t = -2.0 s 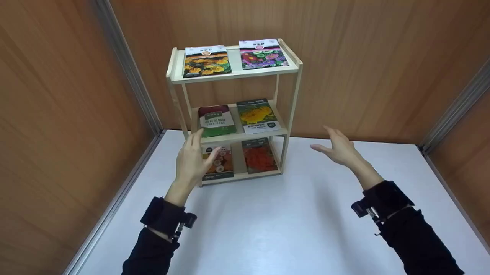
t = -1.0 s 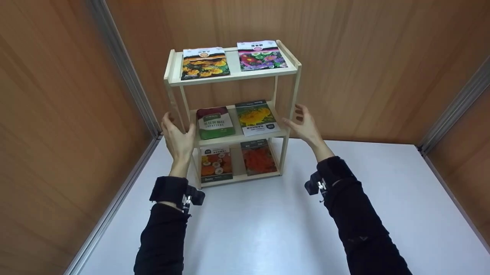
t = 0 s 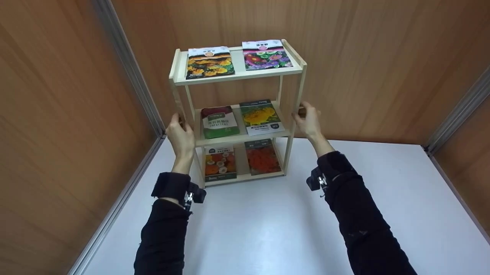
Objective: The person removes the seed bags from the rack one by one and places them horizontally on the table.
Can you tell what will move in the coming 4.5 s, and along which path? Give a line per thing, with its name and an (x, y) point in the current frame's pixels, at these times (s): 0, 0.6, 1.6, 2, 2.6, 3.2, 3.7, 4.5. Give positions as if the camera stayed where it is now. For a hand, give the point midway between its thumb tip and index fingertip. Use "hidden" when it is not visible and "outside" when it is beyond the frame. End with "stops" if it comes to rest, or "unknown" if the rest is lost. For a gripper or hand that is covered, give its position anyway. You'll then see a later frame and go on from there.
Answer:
left hand: (182, 117) (181, 115) (181, 116) (180, 116) (182, 116) (182, 116) (183, 119) (193, 129)
right hand: (290, 108) (290, 108) (291, 110) (291, 109) (292, 109) (292, 110) (291, 113) (280, 113)

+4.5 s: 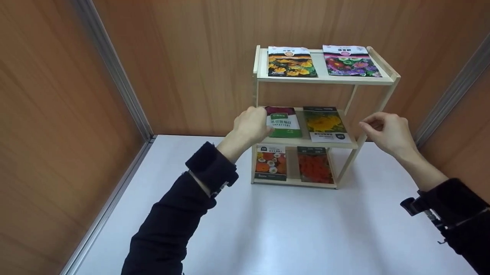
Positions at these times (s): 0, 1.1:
left hand: (266, 126) (281, 57)
right hand: (359, 124) (317, 59)

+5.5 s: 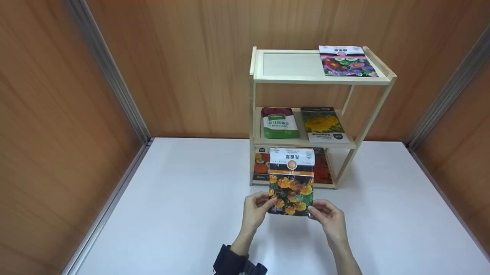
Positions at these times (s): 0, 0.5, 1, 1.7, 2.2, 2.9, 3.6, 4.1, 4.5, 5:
orange marigold seed bag: (292, 182) (293, 182) (292, 182) (295, 192) (292, 210) (292, 208) (284, 200) (283, 202) (285, 206) (284, 211)
left hand: (272, 197) (271, 200) (278, 204) (275, 212) (269, 223) (263, 212) (278, 212) (275, 212) (273, 212) (269, 211)
right hand: (308, 205) (306, 207) (303, 208) (304, 205) (320, 203) (318, 208) (309, 208) (305, 211) (311, 210) (309, 216)

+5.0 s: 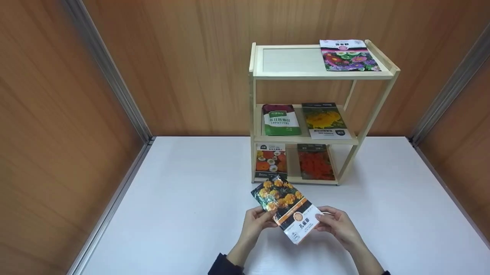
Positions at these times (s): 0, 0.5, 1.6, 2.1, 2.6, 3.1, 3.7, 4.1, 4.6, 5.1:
orange marigold seed bag: (286, 209) (292, 196) (291, 204) (284, 207) (259, 212) (234, 212) (214, 210) (205, 212) (201, 215) (201, 209)
left hand: (271, 209) (276, 210) (271, 216) (262, 220) (239, 225) (212, 225) (192, 221) (183, 222) (180, 226) (188, 219)
right hand: (311, 213) (311, 211) (309, 223) (299, 227) (274, 230) (246, 228) (225, 225) (216, 228) (215, 230) (223, 225)

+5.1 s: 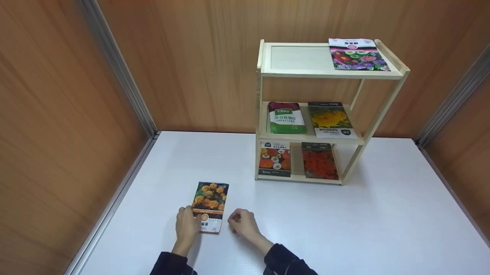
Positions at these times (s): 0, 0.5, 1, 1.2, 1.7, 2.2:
left hand: (192, 213) (233, 199) (267, 184) (277, 173) (307, 137) (322, 92)
right hand: (226, 221) (259, 217) (293, 204) (304, 193) (334, 157) (367, 101)

